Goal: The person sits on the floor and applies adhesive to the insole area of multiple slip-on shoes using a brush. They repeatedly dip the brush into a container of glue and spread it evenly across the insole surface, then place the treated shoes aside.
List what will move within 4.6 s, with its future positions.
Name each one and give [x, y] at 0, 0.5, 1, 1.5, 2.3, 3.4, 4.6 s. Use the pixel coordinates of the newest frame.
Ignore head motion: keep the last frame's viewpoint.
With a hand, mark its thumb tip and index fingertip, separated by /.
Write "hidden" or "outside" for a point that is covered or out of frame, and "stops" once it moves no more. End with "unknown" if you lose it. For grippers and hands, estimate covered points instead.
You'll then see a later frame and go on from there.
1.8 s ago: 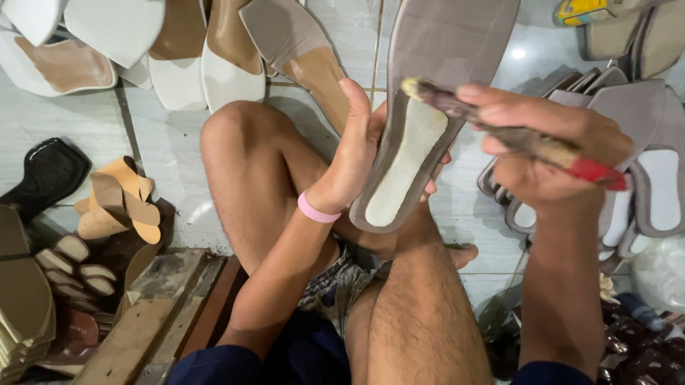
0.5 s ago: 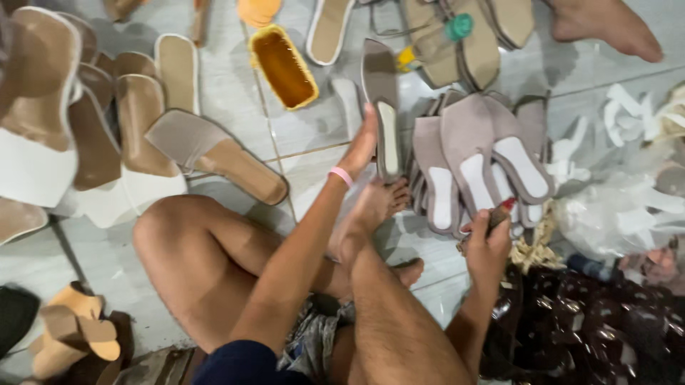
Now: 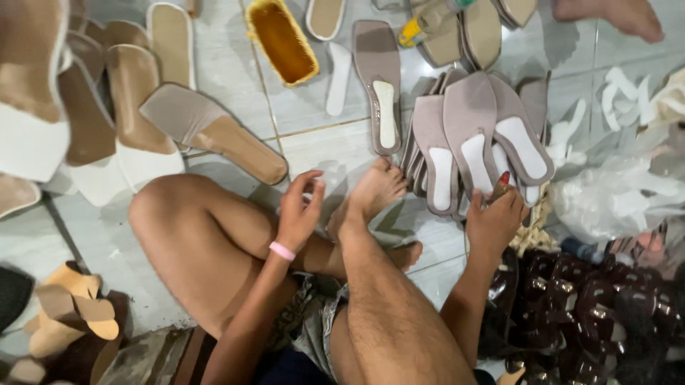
red-tipped glue brush: [498, 190] [501, 205] [409, 187] [398, 89] [343, 50] [531, 242] [540, 235]
taupe insole with white pad: [472, 134] [459, 147] [315, 154] [235, 136] [239, 125] [444, 153] [439, 161]
left hand: [323, 182]/[321, 171] [328, 177]/[326, 165] [330, 183]/[310, 153] [216, 147]/[236, 126] [251, 146]/[249, 126] [462, 163]/[429, 116] [424, 193]/[413, 146]
right hand: [472, 194]/[494, 196] [470, 204]/[490, 206] [379, 209]/[392, 197] [402, 89]/[394, 83] [341, 42]/[337, 40] [525, 223]/[524, 222] [518, 221]/[527, 217]

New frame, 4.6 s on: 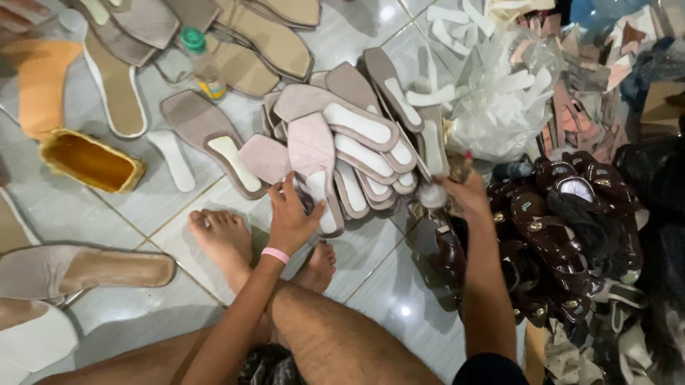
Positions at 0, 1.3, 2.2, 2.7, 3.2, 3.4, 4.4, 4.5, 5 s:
red-tipped glue brush: [460, 176] [257, 214] [167, 107] [111, 147] [96, 158] [112, 139] [155, 110] [160, 107] [93, 266]
taupe insole with white pad: [315, 169] [221, 188] stops
taupe insole with white pad: [412, 155] [177, 225] [84, 266] [81, 272] [69, 275] [66, 276] [70, 269] [71, 268] [60, 270]
left hand: [325, 204]/[290, 169] [176, 249]/[159, 224] [101, 278]/[77, 262] [98, 283]/[68, 265] [29, 313]/[61, 265] [26, 316]/[57, 268] [24, 314]/[64, 256] [30, 310]/[66, 254] [32, 308]/[53, 256]
right hand: [433, 175]/[442, 167] [249, 249]/[255, 225] [175, 106]/[174, 103] [107, 152]/[111, 150] [93, 162]/[105, 156] [105, 133]/[123, 133] [211, 87]/[199, 85] [206, 109]/[195, 107] [73, 273]/[91, 247]

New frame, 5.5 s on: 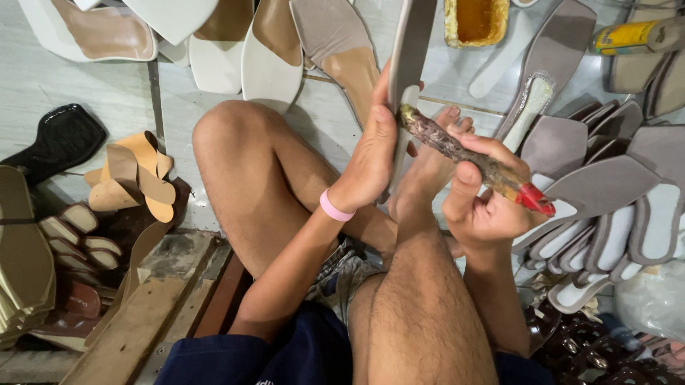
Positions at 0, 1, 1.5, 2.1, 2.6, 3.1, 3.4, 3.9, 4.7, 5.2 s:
red-tipped glue brush: [475, 160] [531, 133] [540, 137] [540, 161] [553, 138] [549, 152] [527, 152] [502, 181] [507, 133] [471, 171]
taupe insole with white pad: [407, 86] [438, 108] [434, 107] [436, 108] [441, 105] [428, 98] [412, 87] [398, 79] [418, 78] [412, 75]
left hand: [381, 108]/[396, 57] [382, 101]/[436, 98] [380, 100]/[430, 90] [385, 105]/[433, 90] [394, 103]/[431, 87] [377, 98]/[425, 89] [360, 86]/[418, 76] [343, 79]/[423, 76] [381, 95]/[407, 57] [369, 91]/[425, 78]
right hand: [464, 159]/[479, 136] [517, 154]/[519, 110] [535, 154]/[536, 117] [526, 172]/[531, 137] [509, 140]/[521, 117] [548, 160]/[540, 126] [534, 158]/[512, 138] [510, 184]/[488, 166] [515, 150]/[512, 111] [462, 180]/[477, 149]

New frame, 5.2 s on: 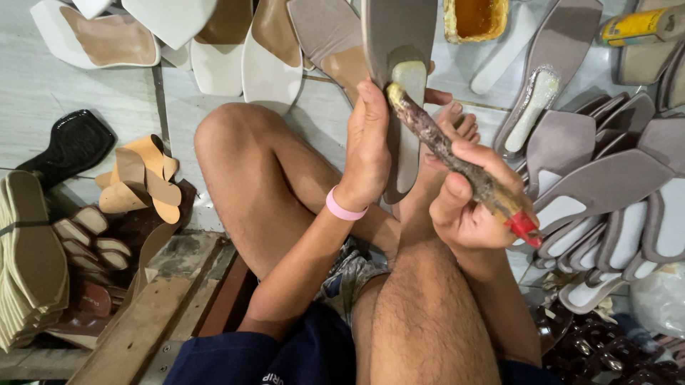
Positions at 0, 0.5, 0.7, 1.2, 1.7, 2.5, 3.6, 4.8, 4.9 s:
red-tipped glue brush: [462, 165] [458, 191] [460, 199] [469, 221] [454, 192] [615, 77] [545, 3] [585, 29] [587, 86]
taupe insole with white pad: [404, 70] [401, 68] [398, 64] [382, 59] [381, 54] [376, 51] [393, 64] [371, 48] [361, 44]
left hand: [360, 87]/[417, 72] [366, 86]/[413, 62] [367, 90]/[406, 62] [353, 89]/[387, 51] [354, 88]/[384, 48] [311, 60]/[408, 44] [339, 72]/[413, 55] [323, 63]/[393, 43] [313, 64]/[384, 39]
right hand: [453, 174]/[469, 143] [445, 193]/[465, 170] [447, 201]/[468, 177] [448, 219]/[460, 192] [437, 188]/[456, 163] [635, 100]/[616, 71] [539, 5]/[531, 16] [582, 39]/[575, 25] [589, 83]/[576, 69]

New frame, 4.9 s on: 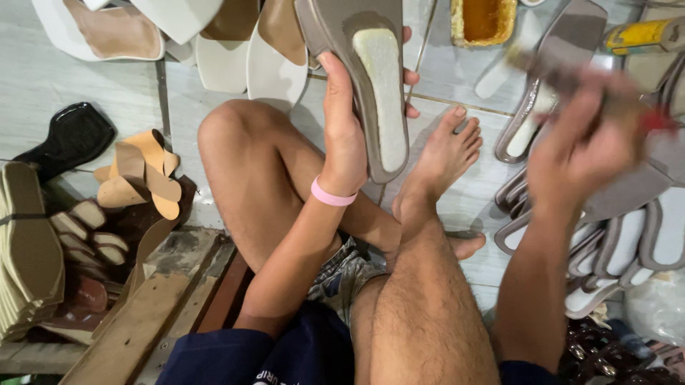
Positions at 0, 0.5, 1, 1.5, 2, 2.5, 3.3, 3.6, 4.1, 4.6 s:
red-tipped glue brush: [591, 89] [462, 202] [445, 222] [498, 209] [523, 190] [488, 206] [457, 225] [479, 204] [468, 231] [518, 230]
taupe insole with white pad: [368, 41] [345, 39] [331, 37] [343, 33] [368, 43] [343, 32] [357, 41] [378, 49] [366, 48] [370, 45]
left hand: [320, 59]/[391, 37] [307, 73]/[349, 31] [295, 75]/[344, 31] [283, 57]/[369, 18] [297, 68]/[401, 37] [281, 57]/[373, 21] [330, 83]/[358, 40] [356, 103]/[383, 60] [326, 92]/[370, 49] [309, 79]/[386, 42]
right hand: [594, 86]/[580, 72] [451, 202]/[469, 176] [427, 218]/[449, 195] [481, 210]/[494, 183] [514, 184]/[505, 161] [470, 210]/[477, 181] [430, 223]/[448, 194] [444, 200]/[459, 170] [444, 232]/[466, 204] [486, 239]/[496, 218]

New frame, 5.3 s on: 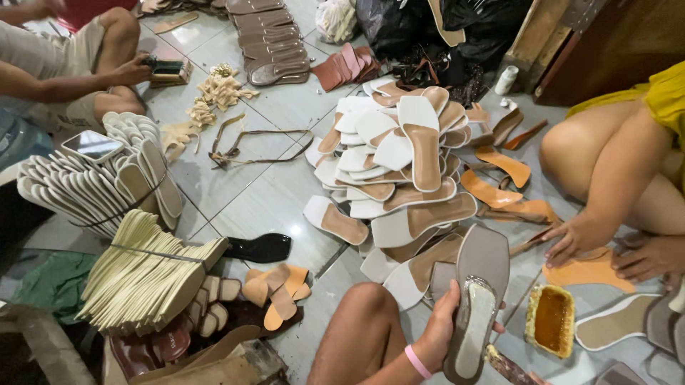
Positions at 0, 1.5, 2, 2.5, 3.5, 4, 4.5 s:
red-tipped glue brush: [511, 369] [560, 358] [544, 355] [565, 368] [524, 366] outside outside
taupe insole with white pad: [477, 299] [495, 341] [496, 345] [494, 341] [494, 322] stops
left hand: [452, 277]/[490, 299] [475, 316]/[504, 348] [476, 321]/[503, 356] [475, 317]/[502, 350] [468, 307]/[501, 334] [469, 304]/[504, 329] [469, 301]/[503, 326]
right hand: [537, 334]/[540, 329] [552, 355]/[550, 345] [541, 354]/[535, 342] [564, 366]/[556, 354] [514, 367]/[527, 355] outside outside

